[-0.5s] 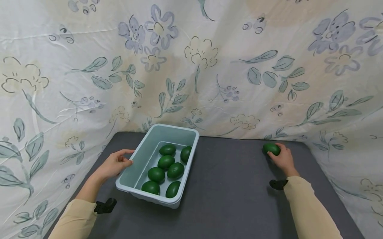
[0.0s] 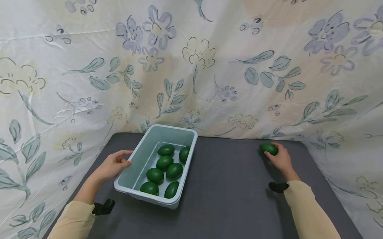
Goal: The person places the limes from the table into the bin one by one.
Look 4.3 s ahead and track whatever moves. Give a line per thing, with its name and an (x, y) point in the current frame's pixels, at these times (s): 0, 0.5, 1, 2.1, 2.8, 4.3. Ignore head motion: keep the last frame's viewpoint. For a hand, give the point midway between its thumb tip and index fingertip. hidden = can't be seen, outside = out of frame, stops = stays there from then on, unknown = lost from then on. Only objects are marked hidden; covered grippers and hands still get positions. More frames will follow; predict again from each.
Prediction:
green lime: (269, 149) (263, 149) (254, 146) (226, 137) (208, 136) (166, 141)
right hand: (272, 147) (267, 148) (256, 145) (227, 137) (209, 135) (166, 140)

